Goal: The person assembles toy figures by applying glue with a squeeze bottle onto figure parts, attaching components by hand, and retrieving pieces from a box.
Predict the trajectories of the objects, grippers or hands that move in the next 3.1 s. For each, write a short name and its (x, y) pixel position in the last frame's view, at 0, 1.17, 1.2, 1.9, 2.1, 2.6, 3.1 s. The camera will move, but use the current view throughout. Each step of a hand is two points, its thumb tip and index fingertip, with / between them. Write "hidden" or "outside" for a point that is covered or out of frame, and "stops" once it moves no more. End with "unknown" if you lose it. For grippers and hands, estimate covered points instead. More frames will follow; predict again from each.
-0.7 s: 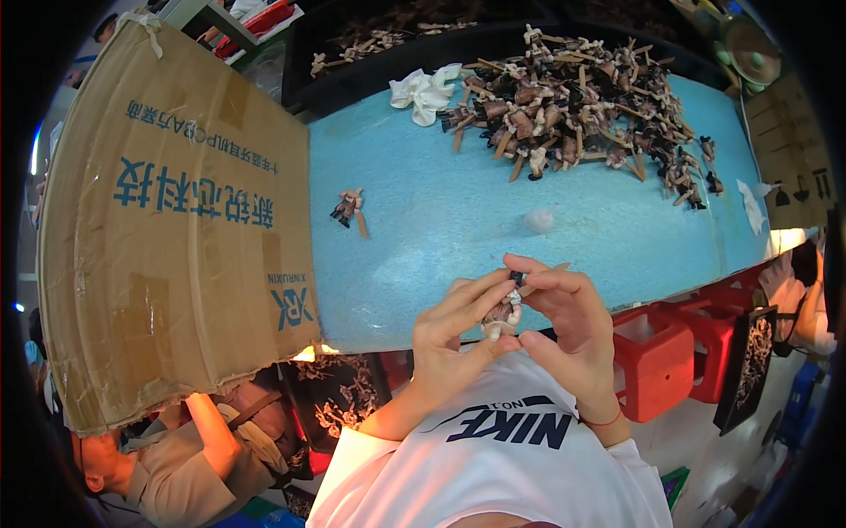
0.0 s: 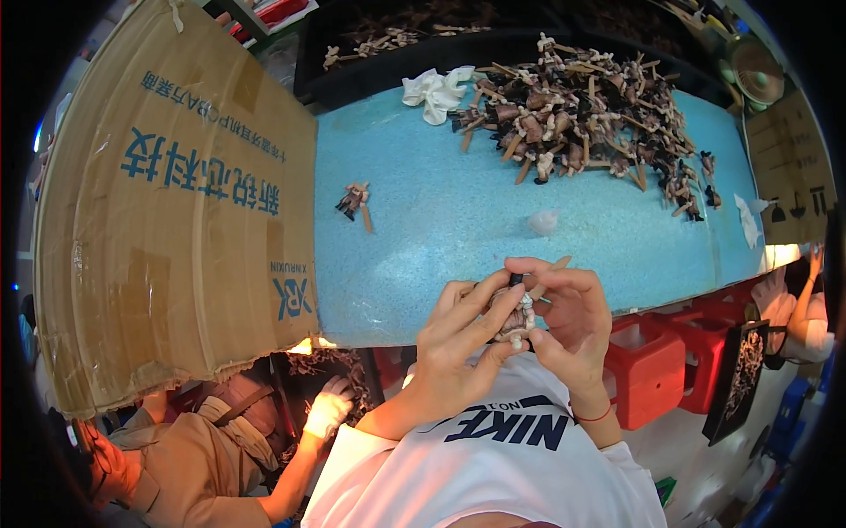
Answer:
small toy figure with tan sword: (516, 314) (514, 312) (513, 311) (510, 326) (512, 324) (502, 311) (484, 304)
left hand: (516, 344)/(519, 288) (509, 340)/(518, 288) (511, 338)/(515, 287) (466, 324)/(521, 308) (461, 316)/(522, 312) (453, 297)/(508, 293) (473, 330)/(490, 285)
right hand: (524, 335)/(540, 280) (526, 339)/(544, 278) (523, 338)/(541, 277) (514, 349)/(527, 305) (516, 351)/(530, 308) (515, 347)/(538, 287) (531, 327)/(543, 283)

